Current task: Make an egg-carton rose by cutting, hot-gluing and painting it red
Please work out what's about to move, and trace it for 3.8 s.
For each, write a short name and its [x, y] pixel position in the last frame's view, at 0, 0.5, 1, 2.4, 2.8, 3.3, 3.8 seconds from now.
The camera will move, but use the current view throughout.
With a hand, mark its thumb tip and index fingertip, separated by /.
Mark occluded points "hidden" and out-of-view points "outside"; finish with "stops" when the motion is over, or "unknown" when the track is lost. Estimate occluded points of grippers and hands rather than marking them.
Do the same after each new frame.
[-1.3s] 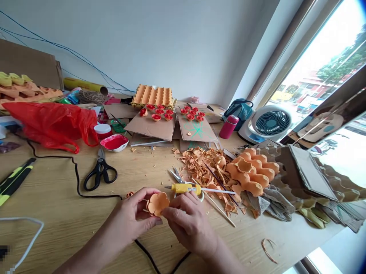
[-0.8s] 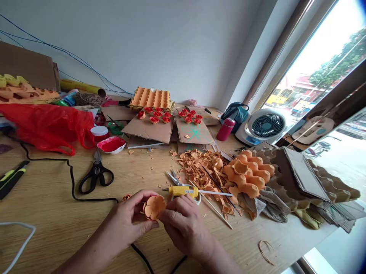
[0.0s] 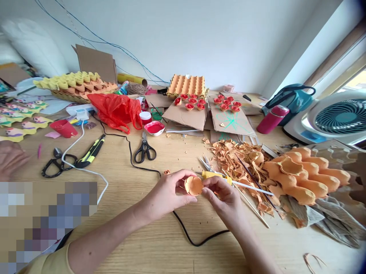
orange egg-carton petal cup: [193, 186] [193, 186] [195, 190] [194, 190] [189, 187] [186, 190] [185, 192]
left hand: [197, 200]/[199, 180] [195, 199]/[200, 181] [195, 202]/[202, 185] [193, 198]/[202, 185] [189, 191]/[196, 185] [189, 188]/[193, 189] [183, 191]/[187, 197]
right hand: [202, 188]/[203, 188] [201, 190]/[204, 188] [203, 186]/[204, 188] [203, 185]/[205, 192] [204, 184]/[204, 188] [198, 190]/[198, 188] [187, 201]/[190, 197]

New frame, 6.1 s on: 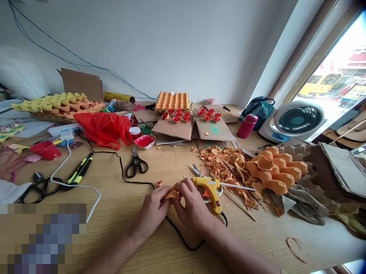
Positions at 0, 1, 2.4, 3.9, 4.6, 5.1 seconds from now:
orange egg-carton petal cup: [172, 196] [173, 196] [171, 196] [155, 183] [179, 191] [179, 189]
yellow hot glue gun: [210, 188] [210, 188] [210, 188] [210, 186] [217, 179] [212, 164]
left hand: [170, 195]/[179, 196] [171, 197]/[178, 197] [171, 195]/[180, 194] [155, 180]/[160, 179] [177, 184]/[179, 187] [168, 188]/[170, 177]
right hand: [177, 197]/[172, 196] [176, 197]/[173, 198] [177, 195]/[174, 199] [212, 196]/[218, 191] [219, 189]/[217, 189] [218, 174]/[208, 169]

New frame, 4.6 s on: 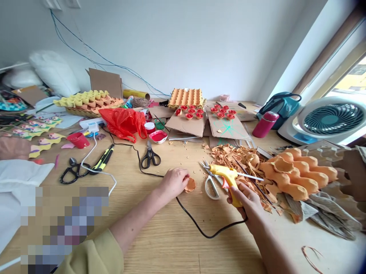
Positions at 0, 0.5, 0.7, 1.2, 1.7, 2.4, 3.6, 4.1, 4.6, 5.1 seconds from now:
small orange rolled rose bud: hidden hidden [172, 177] [184, 166] stops
yellow hot glue gun: [228, 177] [224, 160] [224, 163] [223, 170] [218, 175] stops
left hand: [187, 178]/[189, 181] [179, 181]/[181, 170] [172, 181]/[178, 174] [186, 170]/[186, 164] [184, 165]/[183, 162] [185, 166]/[184, 162] [183, 165]/[181, 161] stops
right hand: [230, 186]/[227, 187] [229, 171]/[219, 165] [226, 177]/[217, 170] [227, 181]/[214, 182] [224, 182]/[209, 187] [223, 182]/[210, 189] [220, 184]/[211, 194] stops

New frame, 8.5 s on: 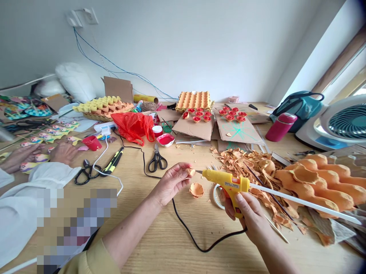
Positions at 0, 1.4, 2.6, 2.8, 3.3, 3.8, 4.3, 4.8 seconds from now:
small orange rolled rose bud: [192, 172] [191, 172] [151, 143] [156, 145] [184, 162] [198, 180] [208, 189] [237, 181]
yellow hot glue gun: [230, 184] [230, 185] [238, 173] [236, 174] [226, 181] [225, 184] stops
left hand: [188, 172]/[190, 166] [191, 173]/[190, 167] [151, 144]/[151, 143] [153, 146]/[153, 144] [182, 163]/[180, 158] [197, 181]/[197, 173] [204, 193]/[203, 188] [201, 201]/[197, 180]
right hand: [235, 194]/[224, 202] [234, 194]/[223, 203] [236, 183]/[233, 185] [234, 179]/[233, 184] [225, 188]/[233, 195] [227, 186]/[232, 191] [205, 191]/[201, 187] [242, 179]/[233, 172]

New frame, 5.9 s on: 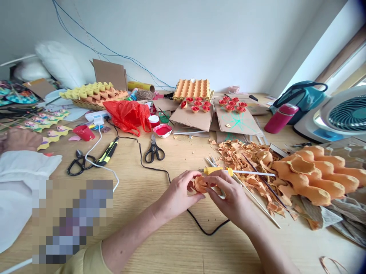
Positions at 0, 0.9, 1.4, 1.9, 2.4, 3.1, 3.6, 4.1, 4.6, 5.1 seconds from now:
orange egg-carton petal cup: [198, 185] [198, 187] [200, 185] [201, 183] [198, 184] [200, 186] [194, 192] [195, 193] [187, 186] [177, 174]
small orange rolled rose bud: [201, 183] [200, 185] [201, 184] [201, 183] [199, 183] [201, 186] [195, 192] [196, 192] [188, 186] [177, 173]
left hand: [203, 196]/[204, 178] [204, 197]/[206, 181] [207, 196]/[204, 179] [207, 194]/[205, 177] [206, 193]/[205, 180] [207, 197]/[204, 179] [195, 205]/[198, 183] [198, 204]/[198, 187] [189, 195]/[191, 181] [178, 177]/[179, 167]
right hand: [209, 186]/[201, 182] [205, 189]/[196, 186] [209, 188]/[201, 180] [209, 183]/[205, 179] [203, 189]/[196, 185] [213, 181]/[209, 171] [222, 175]/[216, 173] [209, 191]/[209, 196] [234, 176]/[234, 178] [238, 185]/[237, 190]

